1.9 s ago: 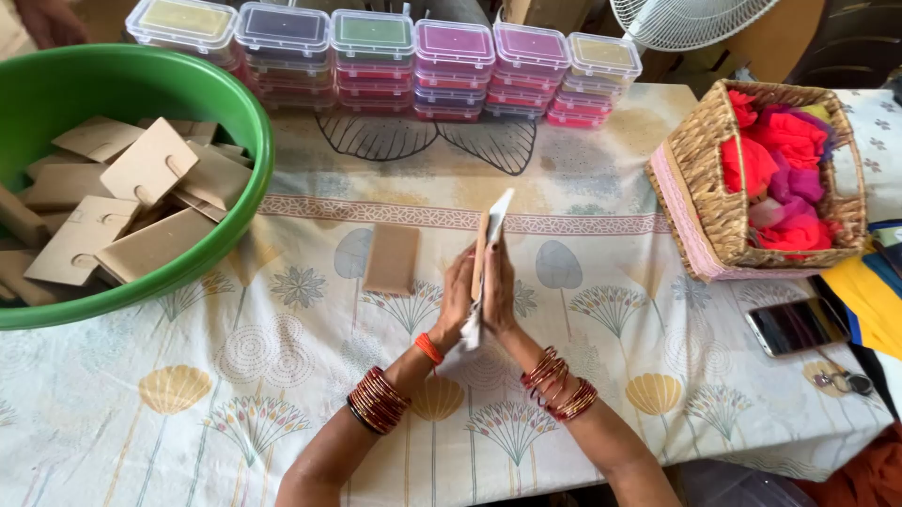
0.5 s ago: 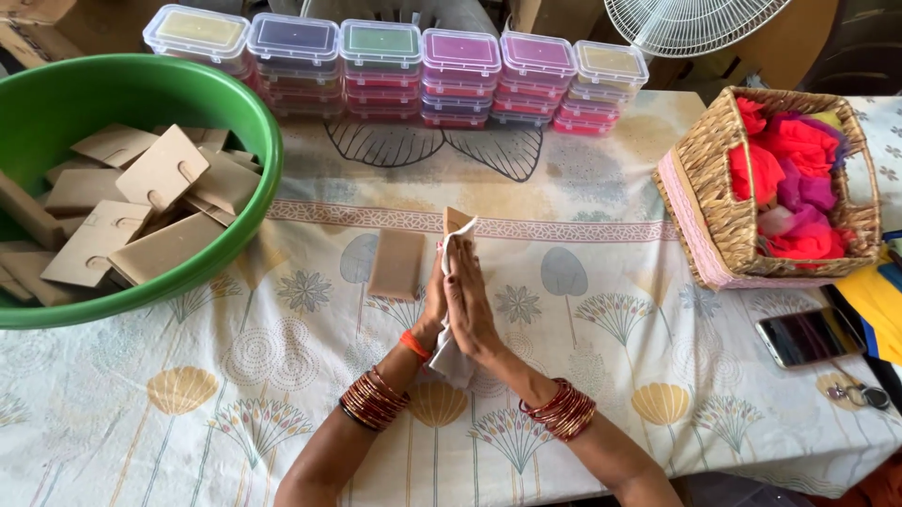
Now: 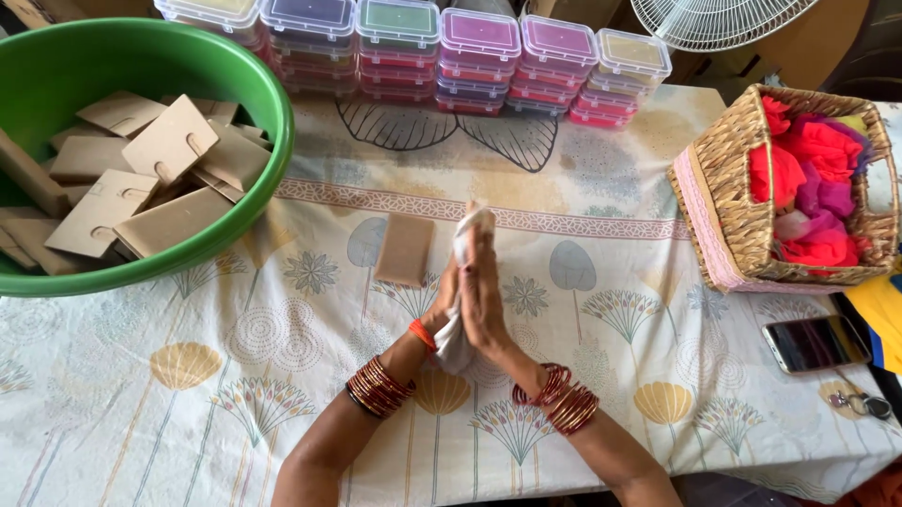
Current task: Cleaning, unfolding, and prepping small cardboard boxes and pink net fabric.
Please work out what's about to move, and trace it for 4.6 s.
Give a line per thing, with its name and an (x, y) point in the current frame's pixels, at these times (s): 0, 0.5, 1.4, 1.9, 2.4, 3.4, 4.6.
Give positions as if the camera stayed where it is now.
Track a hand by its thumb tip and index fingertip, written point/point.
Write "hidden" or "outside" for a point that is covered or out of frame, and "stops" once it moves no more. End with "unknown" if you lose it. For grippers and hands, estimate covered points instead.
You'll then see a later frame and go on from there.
white wiping cloth: (459, 289) (458, 303) (526, 273) (504, 276) (509, 262) (507, 236) (447, 257)
small flat cardboard box: (469, 225) (470, 238) (517, 276) (504, 263) (489, 257) (454, 244) (454, 244)
small flat cardboard box: (404, 249) (404, 249) (404, 249) (404, 249) (404, 249) (407, 246) (459, 232)
left hand: (465, 253)/(471, 230) (473, 255)/(481, 240) (504, 277)/(521, 271) (486, 267)/(503, 261) (493, 282)/(508, 273) (427, 272)/(389, 212) (437, 232)/(464, 225)
right hand: (476, 269)/(494, 227) (479, 268)/(491, 232) (544, 239)/(556, 215) (503, 248)/(525, 216) (522, 238)/(539, 206) (517, 249)/(515, 223) (449, 299)/(459, 248)

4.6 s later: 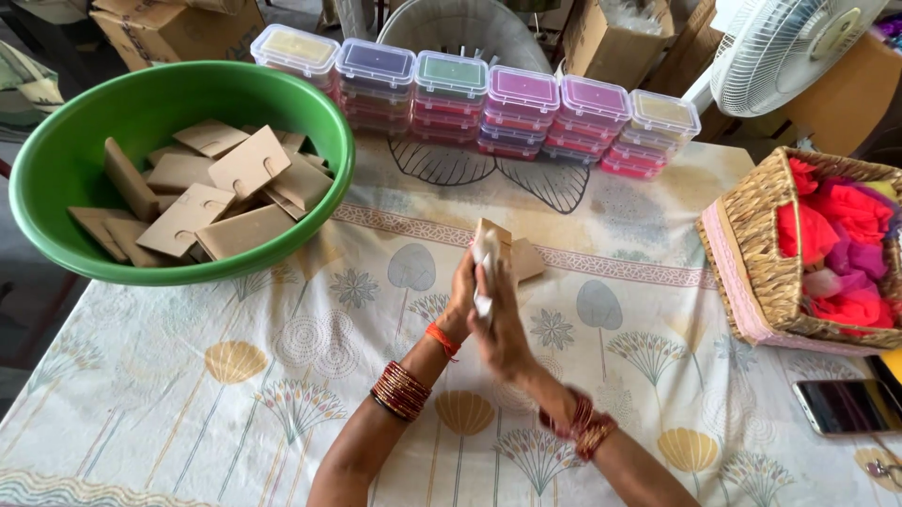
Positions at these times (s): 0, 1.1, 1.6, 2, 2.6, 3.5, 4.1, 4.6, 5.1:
white wiping cloth: (483, 265) (519, 234) (507, 247) (512, 227) (492, 257) (564, 256) (515, 286) (511, 281) (491, 278)
small flat cardboard box: (495, 246) (508, 274) (508, 289) (506, 278) (498, 268) (520, 272) (492, 252) (502, 254) (491, 246)
left hand: (474, 246)/(499, 243) (489, 250)/(517, 247) (489, 254)/(520, 251) (489, 249)/(516, 252) (485, 269)/(511, 254) (490, 250)/(517, 253) (485, 253)/(469, 232) (496, 261)/(493, 244) (479, 251)/(500, 244)
right hand: (482, 304)/(495, 258) (507, 225)/(525, 195) (516, 228)/(529, 199) (501, 227)/(518, 191) (479, 272)/(505, 228) (577, 234)/(550, 238) (534, 275)/(520, 251) (538, 267)/(529, 237) (496, 273)/(510, 234)

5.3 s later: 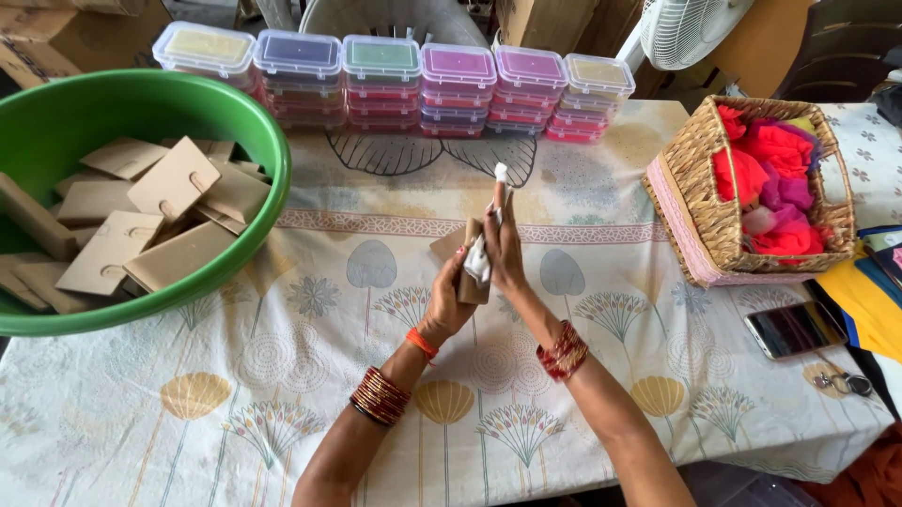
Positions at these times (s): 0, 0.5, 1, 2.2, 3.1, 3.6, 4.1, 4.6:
white wiping cloth: (481, 251) (467, 245) (473, 241) (431, 287) (441, 279) (441, 293) (483, 247) (442, 262)
small flat cardboard box: (474, 270) (471, 280) (473, 283) (460, 243) (460, 259) (466, 246) (486, 299) (488, 287)
left hand: (456, 252)/(477, 250) (446, 256)/(474, 248) (452, 250)/(478, 248) (441, 257)/(454, 240) (443, 257)/(463, 249) (443, 257)/(464, 253) (472, 259)/(466, 265) (134, 158)/(20, 115)
right hand: (484, 219)/(498, 189) (469, 217)/(484, 182) (475, 212)/(495, 177) (438, 269)/(452, 227) (445, 262)/(458, 223) (452, 275)/(463, 232) (486, 226)/(487, 201) (418, 228)/(418, 224)

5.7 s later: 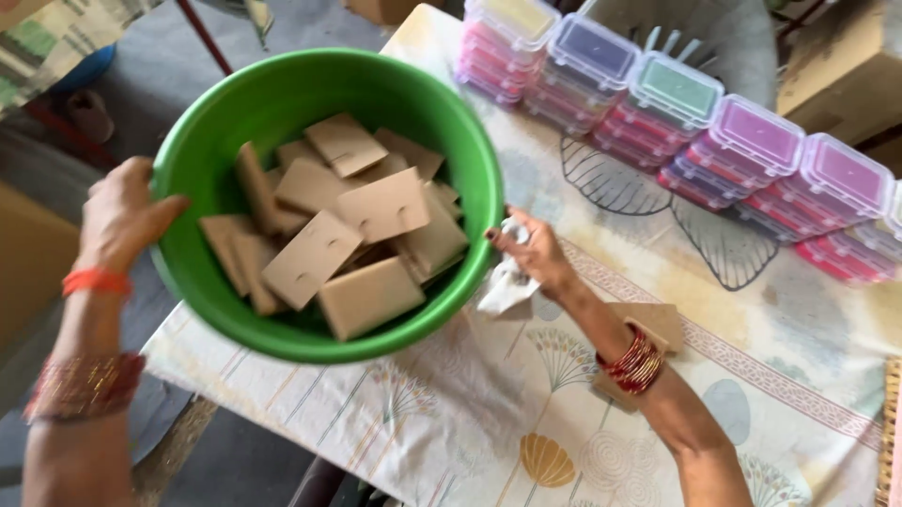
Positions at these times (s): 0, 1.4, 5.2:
white wiping cloth: (507, 275) (481, 164) (577, 205)
green basin of cardboard boxes: (327, 204) (292, 227) (292, 227)
plastic container stack, pale yellow top: (503, 45) (498, 30) (485, 38)
left hand: (187, 197)/(156, 169) outside (673, 107)/(696, 60)
right hand: (492, 229)/(492, 208) (488, 133)/(513, 106) (595, 183)/(613, 168)

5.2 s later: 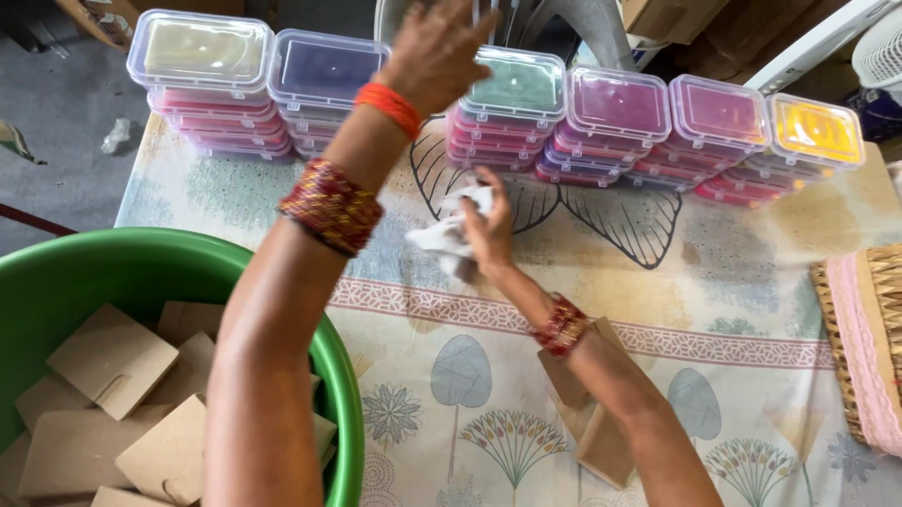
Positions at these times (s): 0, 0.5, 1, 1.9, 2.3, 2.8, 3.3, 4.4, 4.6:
white wiping cloth: (451, 230) (494, 225) (484, 228) (495, 239) (578, 242) (543, 227) (533, 234) (624, 235) (622, 236)
plastic container stack, green top: (505, 107) (497, 114) (482, 124) (452, 115) (448, 108) stops
plastic container stack, magenta top with blue layers: (606, 123) (606, 123) (606, 123) (606, 123) (591, 139) (554, 128) (541, 127) (519, 117) (519, 117)
plastic container stack, magenta top with pink layers: (702, 131) (702, 131) (702, 131) (702, 131) (702, 131) (702, 131) (702, 131) (675, 141) (672, 144)
left hand: (506, 79)/(509, 13) (573, 98)/(543, 55) (545, 108)/(508, 77) (518, 102)/(503, 56) (629, 112)/(610, 68) (594, 110)/(573, 74) (576, 105)/(557, 72) (668, 161)/(674, 96) (658, 164)/(669, 101)
right hand: (459, 199)/(473, 169) (505, 195)/(526, 168) (487, 197)/(511, 173) (503, 209)/(516, 181) (594, 211)/(606, 190) (555, 198)/(566, 173) (540, 204)/(555, 172) (643, 207)/(664, 184) (641, 207)/(659, 187)

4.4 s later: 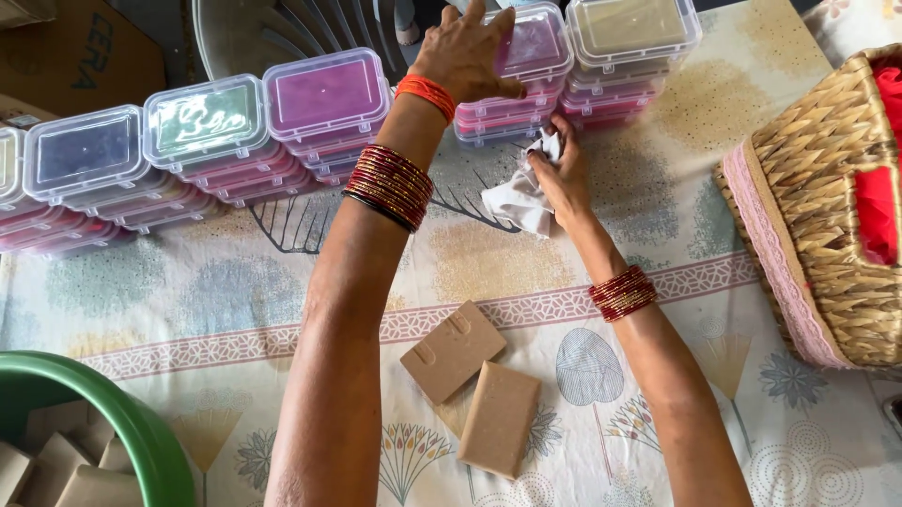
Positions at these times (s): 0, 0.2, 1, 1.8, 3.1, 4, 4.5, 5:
white wiping cloth: (523, 192) (522, 193) (508, 193) (508, 200) (598, 169) (591, 172) (570, 169) (566, 181)
plastic container stack, magenta top with pink layers: (514, 73) (513, 79) (472, 91) (467, 97) (437, 87) stops
plastic container stack, golden yellow top: (627, 54) (627, 54) (627, 54) (627, 54) (582, 68) (578, 70) (546, 69) (546, 69)
left hand: (523, 97)/(505, 17) (514, 105)/(502, 25) (473, 122)/(464, 39) (467, 133)/(466, 41) (551, 103)/(597, 5) (576, 107)/(599, 8) outside/(515, 486) outside/(514, 484)
right hand: (530, 154)/(549, 119) (529, 155)/(545, 124) (503, 163)/(517, 113) (507, 170)/(514, 124) (605, 138)/(612, 91) (602, 143)/(625, 92) (576, 132)/(598, 89) (579, 156)/(591, 118)

